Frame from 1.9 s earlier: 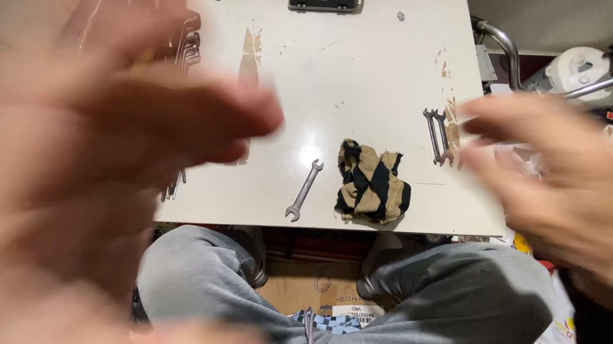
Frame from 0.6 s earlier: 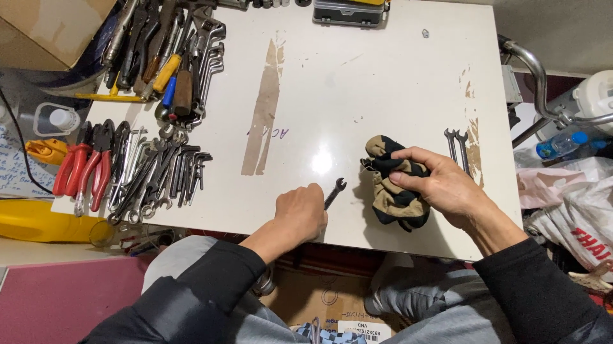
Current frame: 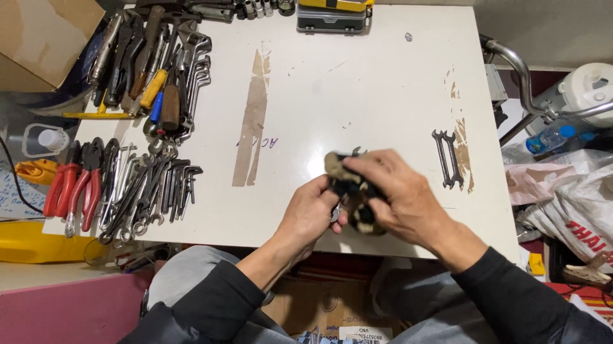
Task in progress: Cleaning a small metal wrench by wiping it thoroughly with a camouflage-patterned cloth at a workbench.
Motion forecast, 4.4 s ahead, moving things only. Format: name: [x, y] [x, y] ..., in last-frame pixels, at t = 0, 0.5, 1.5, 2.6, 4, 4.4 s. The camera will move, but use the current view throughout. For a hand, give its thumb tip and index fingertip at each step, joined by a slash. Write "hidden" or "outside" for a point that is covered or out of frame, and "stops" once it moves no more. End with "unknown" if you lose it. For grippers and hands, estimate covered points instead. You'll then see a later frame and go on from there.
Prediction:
small silver open-end wrench: [343, 191] [347, 179] [360, 193] hidden [372, 174] [380, 185]
black and tan camouflage cloth: [358, 191] [375, 165] [383, 177] [395, 184] [401, 170] [417, 178]
left hand: [338, 188]/[351, 189] [339, 179]/[356, 174] [359, 187]/[364, 196] [369, 184]/[369, 200] [360, 177]/[370, 194] [369, 185]/[378, 202]
right hand: [372, 197]/[348, 162] [387, 173]/[371, 142] [368, 166]/[384, 159] [383, 153]/[393, 175] [396, 140]/[384, 130] [413, 145]/[404, 144]

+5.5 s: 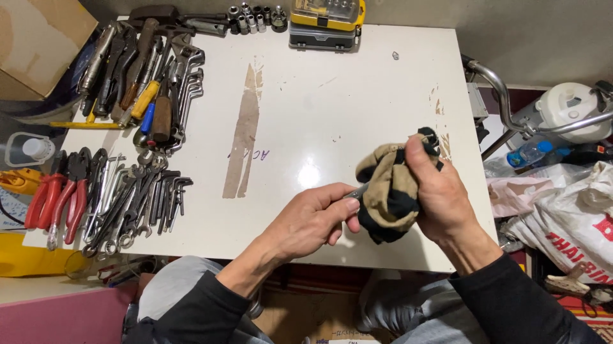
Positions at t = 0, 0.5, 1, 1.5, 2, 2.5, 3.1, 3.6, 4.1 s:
small silver open-end wrench: [356, 195] [368, 174] [363, 191] [370, 171] [355, 179] [360, 196] [353, 186] [357, 190] [362, 191]
black and tan camouflage cloth: [393, 187] [365, 207] [393, 188] [382, 193] [401, 171] [396, 183] [380, 183] [389, 190] [392, 197]
left hand: [353, 202]/[367, 205] [347, 190]/[362, 192] [362, 197]/[375, 200] [359, 190]/[369, 200] [345, 194]/[357, 193] [354, 207]/[365, 208] [347, 191]/[354, 206] [348, 191]/[353, 211] [352, 194]/[356, 211]
right hand: [406, 124]/[388, 174] [351, 182]/[348, 179] [387, 142]/[385, 145] [364, 150]/[368, 156] [422, 120]/[404, 141] [375, 157]/[383, 142] [362, 172]/[365, 151] [371, 172]/[374, 156] [379, 154]/[379, 157]

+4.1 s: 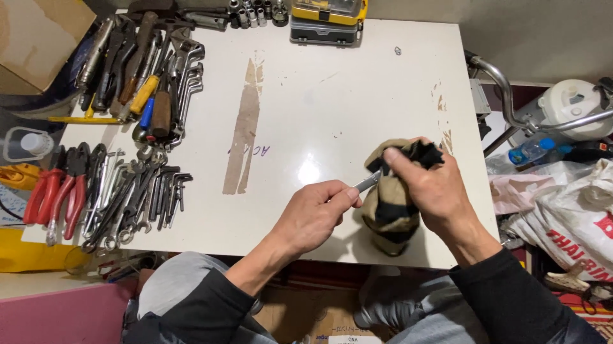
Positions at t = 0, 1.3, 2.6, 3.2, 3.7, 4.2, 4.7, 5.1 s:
small silver open-end wrench: [363, 186] [358, 190] [347, 179] [340, 184] hidden hidden hidden [363, 181]
black and tan camouflage cloth: [394, 193] [380, 200] [376, 173] [362, 165] [379, 192] [372, 180] [381, 188] [392, 180]
left hand: [353, 189]/[357, 207] [352, 198]/[344, 212] [340, 175]/[353, 188] [334, 174]/[349, 166] [347, 181]/[358, 169] [346, 174]/[361, 166] [354, 179]/[367, 174] [357, 182]/[366, 178]
right hand: [381, 149]/[381, 152] [371, 160]/[377, 170] [373, 161]/[372, 131] [363, 173]/[364, 142] [384, 141]/[380, 130] [370, 156]/[372, 146] [385, 153]/[383, 162] [421, 126]/[392, 142]

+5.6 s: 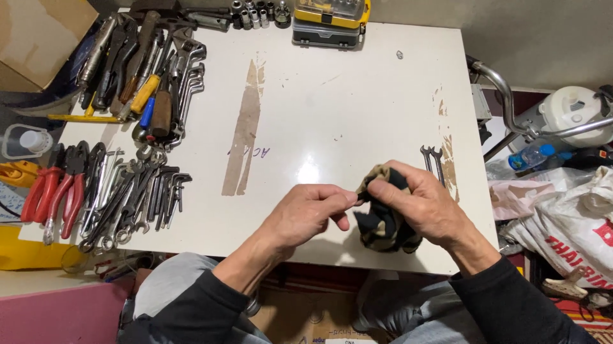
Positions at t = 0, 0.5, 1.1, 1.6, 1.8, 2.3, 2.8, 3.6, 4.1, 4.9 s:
small silver open-end wrench: [360, 198] [361, 199] [351, 209] [364, 195] [361, 196] [355, 193] [342, 181] [347, 178] [338, 194] [343, 194]
black and tan camouflage cloth: [385, 210] [386, 215] [375, 222] [385, 205] [388, 205] [387, 204] [390, 181] [379, 204] [364, 203] [364, 205]
left hand: [352, 195]/[359, 204] [353, 199]/[356, 208] [343, 208]/[344, 215] [358, 190]/[362, 215] [353, 192]/[348, 214] [342, 190]/[350, 201] [332, 184]/[347, 183] [335, 165]/[353, 175] [332, 160]/[354, 188] [339, 164]/[353, 189]
right hand: [369, 181]/[367, 187] [368, 191]/[368, 196] [359, 215]/[364, 214] [378, 178]/[381, 184] [371, 189]/[375, 192] [372, 182]/[376, 187] [405, 147]/[396, 144] [374, 164]/[396, 154] [356, 175]/[360, 158] [357, 179]/[358, 165]

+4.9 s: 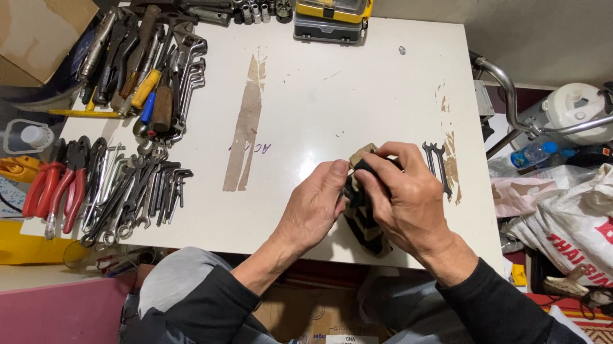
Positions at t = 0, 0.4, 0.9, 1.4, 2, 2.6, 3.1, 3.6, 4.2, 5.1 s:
small silver open-end wrench: [345, 189] [347, 189] [348, 182] [349, 168] [345, 162] [342, 142] [341, 155] [358, 153] [329, 131] [348, 159]
black and tan camouflage cloth: [366, 201] [369, 202] [374, 203] [380, 201] [367, 183] [355, 180] [360, 175] [369, 171] [357, 176] [359, 185]
left hand: [341, 159]/[355, 184] [346, 161]/[356, 180] [340, 157]/[352, 175] [337, 136]/[353, 163] [342, 115]/[363, 157] [325, 116]/[349, 149] [338, 129]/[354, 147] [354, 149]/[363, 151] [336, 125]/[347, 129] [347, 135]/[354, 182]
right hand: [359, 174]/[360, 160] [361, 172]/[361, 161] [374, 163]/[374, 155] [374, 166]/[371, 146] [366, 146]/[366, 123] [351, 150]/[346, 135] [364, 138]/[364, 120] [380, 133]/[377, 113] [371, 138]/[373, 119] [360, 147]/[359, 136]

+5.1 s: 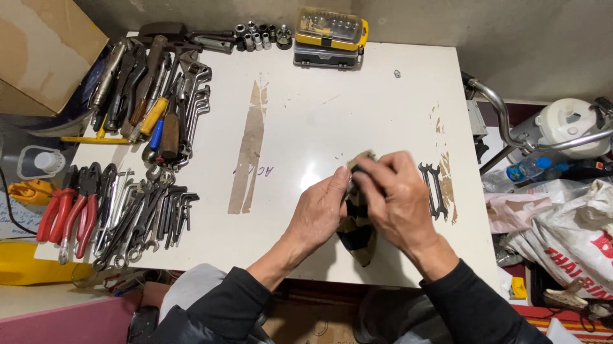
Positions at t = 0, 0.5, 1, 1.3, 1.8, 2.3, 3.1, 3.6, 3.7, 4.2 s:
small silver open-end wrench: [347, 189] [350, 176] [357, 184] [351, 186] [352, 185] [354, 183] [353, 184] [361, 176] [359, 175] [349, 189]
black and tan camouflage cloth: [357, 212] [376, 185] [366, 201] [361, 203] [371, 197] [374, 193] [371, 205] [379, 193] [381, 187] [381, 226]
left hand: [345, 168]/[353, 209] [353, 185]/[356, 197] [344, 194]/[345, 198] [341, 196]/[343, 201] [354, 189]/[351, 198] [347, 180]/[358, 194] [349, 182]/[358, 197] [354, 176]/[365, 192] [353, 176]/[363, 191] [337, 188]/[342, 200]
right hand: [358, 176]/[356, 166] [406, 146]/[402, 136] [367, 163]/[372, 151] [359, 167]/[358, 158] [387, 152]/[381, 148] [385, 159]/[380, 142] [385, 168]/[382, 157] [411, 140]/[398, 139] [409, 139]/[395, 136] [371, 189]/[373, 197]

